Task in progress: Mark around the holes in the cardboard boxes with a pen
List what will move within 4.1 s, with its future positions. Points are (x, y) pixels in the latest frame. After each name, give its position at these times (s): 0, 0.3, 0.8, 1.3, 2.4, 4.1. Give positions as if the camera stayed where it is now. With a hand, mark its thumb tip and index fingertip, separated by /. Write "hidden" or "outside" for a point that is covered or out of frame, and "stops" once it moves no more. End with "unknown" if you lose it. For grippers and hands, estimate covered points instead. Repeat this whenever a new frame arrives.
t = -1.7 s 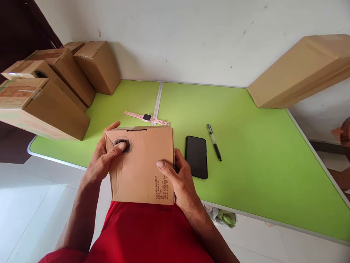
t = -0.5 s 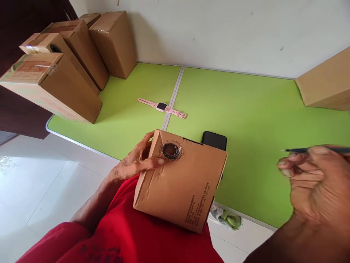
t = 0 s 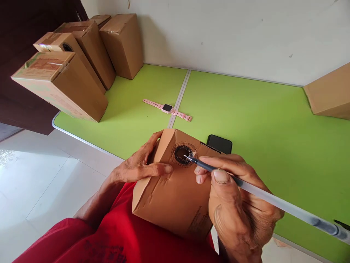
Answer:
small brown box with printed text and white label: (175, 186) (173, 189) (172, 191) (178, 188) (174, 177) (145, 153)
black and clear pen: hidden hidden hidden (241, 180) (245, 135) (240, 141)
black smartphone: (219, 145) (219, 145) (219, 145) (219, 145) (219, 145) (217, 154)
left hand: (176, 170)/(175, 131) (174, 188)/(171, 132) (171, 188)/(172, 132) (170, 185)/(168, 133) (156, 160)/(162, 129) (124, 138)/(132, 124)
right hand: (214, 167)/(203, 160) (196, 165)/(197, 160) (191, 167)/(191, 163) (219, 163)/(216, 168) (234, 149)/(233, 156) (203, 155)/(226, 154)

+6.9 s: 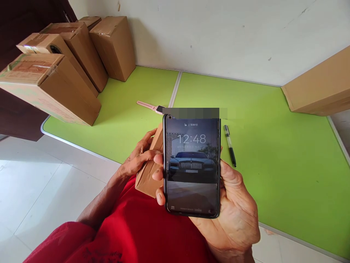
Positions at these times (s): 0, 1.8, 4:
small brown box with printed text and white label: hidden (180, 165) (118, 103)
black smartphone: (192, 165) (225, 169) (214, 141)
right hand: (219, 154)/(182, 152) (225, 158)/(228, 160) (132, 114)/(133, 105)

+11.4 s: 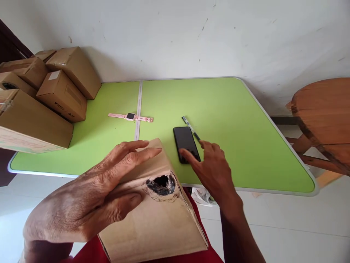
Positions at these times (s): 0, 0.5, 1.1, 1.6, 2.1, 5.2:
black smartphone: (186, 144) (187, 147) (263, 164) (226, 172) (186, 180) (174, 147)
plain tan box with a corner hole: (153, 212) (146, 202) (135, 192) (111, 217) (111, 218) (113, 156)
left hand: (135, 191)/(162, 148) (126, 187)/(146, 142) (120, 172)/(131, 129) (124, 185)/(152, 139) (117, 187)/(142, 136) (66, 170)/(84, 144)
right hand: (182, 149)/(194, 144) (179, 153)/(196, 147) (276, 164)/(239, 153) unknown

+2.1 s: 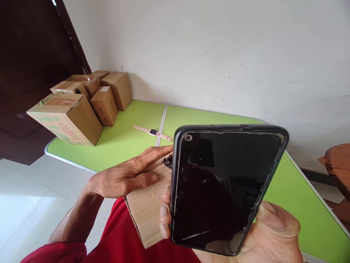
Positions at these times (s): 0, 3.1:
black smartphone: (221, 188) (198, 166)
plain tan box with a corner hole: (150, 205) (139, 160)
left hand: (160, 181)/(181, 148) (107, 160)/(115, 144)
right hand: (256, 188)/(196, 175) (141, 159)/(138, 168)

